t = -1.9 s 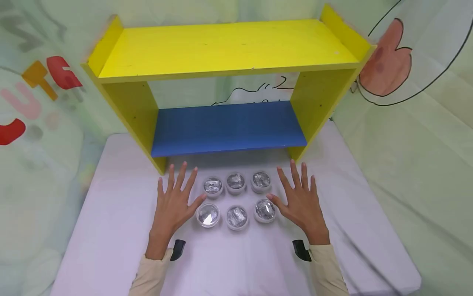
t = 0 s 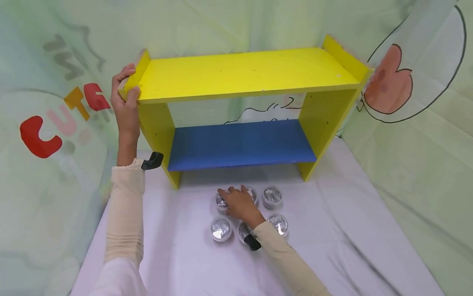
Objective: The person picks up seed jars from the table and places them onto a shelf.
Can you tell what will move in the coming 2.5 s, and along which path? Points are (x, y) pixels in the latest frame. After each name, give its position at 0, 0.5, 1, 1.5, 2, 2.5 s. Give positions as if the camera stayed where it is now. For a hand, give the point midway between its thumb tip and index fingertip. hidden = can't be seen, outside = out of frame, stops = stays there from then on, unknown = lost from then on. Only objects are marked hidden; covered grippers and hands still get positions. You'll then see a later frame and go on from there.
clear seed jar with purple label: (222, 202) (223, 199) (220, 189) (215, 184) (201, 151) (193, 83)
right hand: (233, 201) (232, 197) (227, 187) (221, 179) (209, 149) (207, 83)

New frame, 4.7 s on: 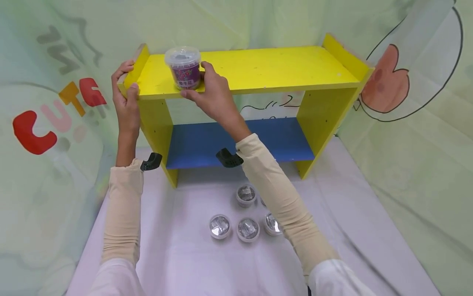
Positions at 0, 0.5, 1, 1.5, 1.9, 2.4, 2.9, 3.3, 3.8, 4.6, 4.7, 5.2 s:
right hand: (203, 78) (217, 87) (237, 121) (260, 171) (263, 186) (262, 189) (259, 191) (256, 193) (256, 194) (251, 191) (249, 190) (247, 185)

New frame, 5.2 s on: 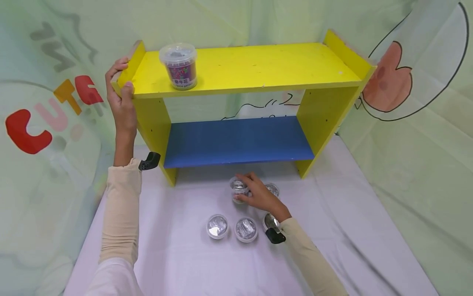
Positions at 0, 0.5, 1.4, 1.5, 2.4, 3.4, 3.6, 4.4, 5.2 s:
clear seed jar with purple label: (239, 189) (238, 186) (241, 174) (242, 171) (256, 118) (255, 65) (255, 66) (252, 64) (251, 63)
right hand: (246, 185) (246, 183) (248, 171) (249, 168) (266, 114) (269, 61) (268, 62) (269, 72) (268, 76)

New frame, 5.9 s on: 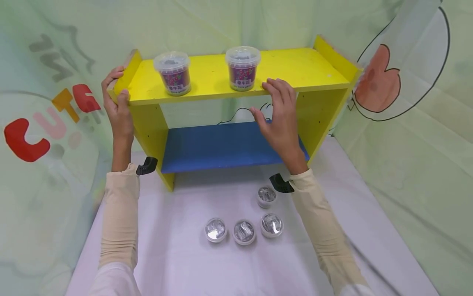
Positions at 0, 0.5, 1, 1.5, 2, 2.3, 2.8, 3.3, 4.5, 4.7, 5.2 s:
clear seed jar with purple label: (266, 197) (266, 197) (266, 197) (266, 196) (267, 197) (266, 196) (267, 197) (267, 195) (275, 175) (276, 172) (294, 143)
right hand: (268, 95) (278, 113) (275, 159) (279, 193) (279, 194) (276, 194) (275, 194) (275, 192) (284, 170) (285, 166) (303, 138)

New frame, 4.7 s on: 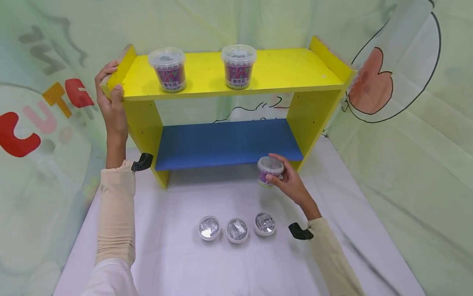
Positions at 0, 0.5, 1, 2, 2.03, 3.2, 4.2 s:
clear seed jar with purple label: (271, 171) (288, 143) (316, 91) (300, 66) stops
right hand: (280, 165) (297, 138) (330, 83) (314, 66) (314, 67) (311, 73) (317, 83)

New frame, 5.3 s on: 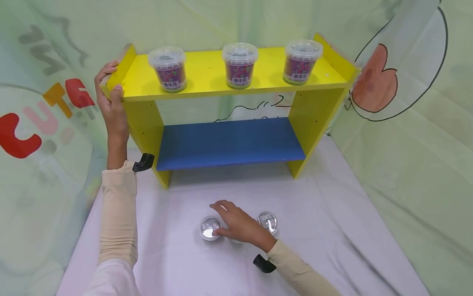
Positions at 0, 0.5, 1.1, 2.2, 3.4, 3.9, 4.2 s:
clear seed jar with yellow label: (211, 229) (210, 229) (210, 228) (206, 217) (209, 206) (208, 200) (205, 185)
right hand: (224, 219) (219, 229) (218, 227) (212, 212) (218, 198) (216, 194) (217, 179)

